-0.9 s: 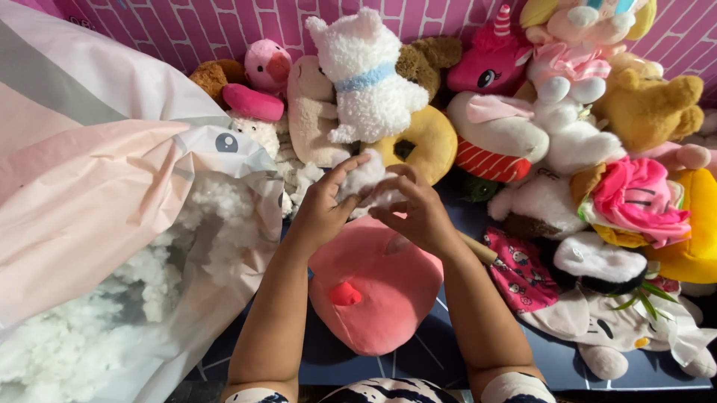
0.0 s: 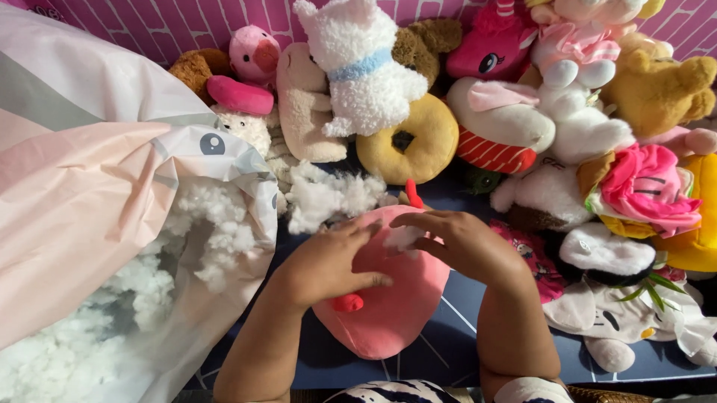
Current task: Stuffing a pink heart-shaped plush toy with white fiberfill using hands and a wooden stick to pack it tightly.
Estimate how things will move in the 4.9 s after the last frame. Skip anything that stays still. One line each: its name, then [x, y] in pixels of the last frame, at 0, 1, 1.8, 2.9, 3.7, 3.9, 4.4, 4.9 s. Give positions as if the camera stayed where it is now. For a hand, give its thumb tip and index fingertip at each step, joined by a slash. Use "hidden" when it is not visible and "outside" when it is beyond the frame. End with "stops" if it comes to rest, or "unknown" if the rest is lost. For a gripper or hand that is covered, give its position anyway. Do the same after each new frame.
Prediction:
wooden stick: [482, 244] [482, 244] [482, 244] hidden [486, 185] [565, 228] [499, 250] [549, 226]
small wad of white fiberfill: [403, 237] [384, 245] hidden hidden [395, 253] stops
left hand: [394, 282]/[385, 223] [395, 275]/[379, 210] [385, 275]/[378, 213] [389, 270]/[390, 213] [392, 269]/[396, 238] [401, 294]/[391, 232] stops
right hand: [411, 244]/[396, 225] [387, 248]/[381, 241] [388, 278]/[381, 258] [410, 262]/[401, 250] [472, 210]/[483, 191] [551, 214]/[537, 233] [459, 251]/[470, 265] [510, 221]/[514, 241]

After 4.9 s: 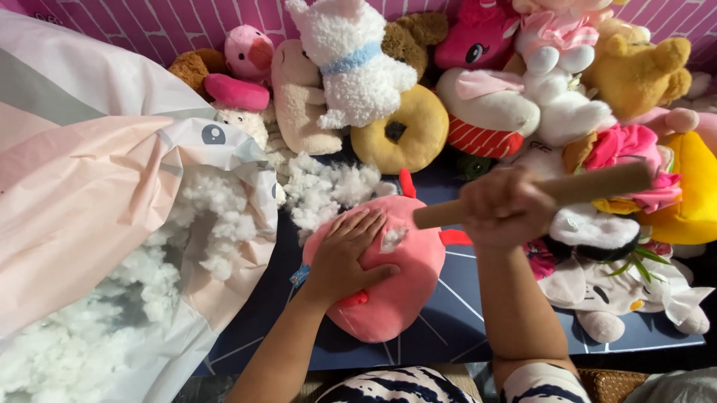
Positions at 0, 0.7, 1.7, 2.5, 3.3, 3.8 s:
wooden stick: [533, 196] [412, 210] [498, 179] [448, 195] [394, 208] [412, 200]
left hand: [397, 273]/[385, 217] [397, 271]/[383, 222] [395, 264]/[380, 223] [395, 259]/[381, 229] [387, 254]/[373, 239] [393, 275]/[372, 238]
right hand: [498, 195]/[503, 215] [417, 214]/[418, 201] [467, 173]/[470, 192] [429, 198]/[432, 209] [374, 219]/[377, 218] [393, 197]/[402, 214]

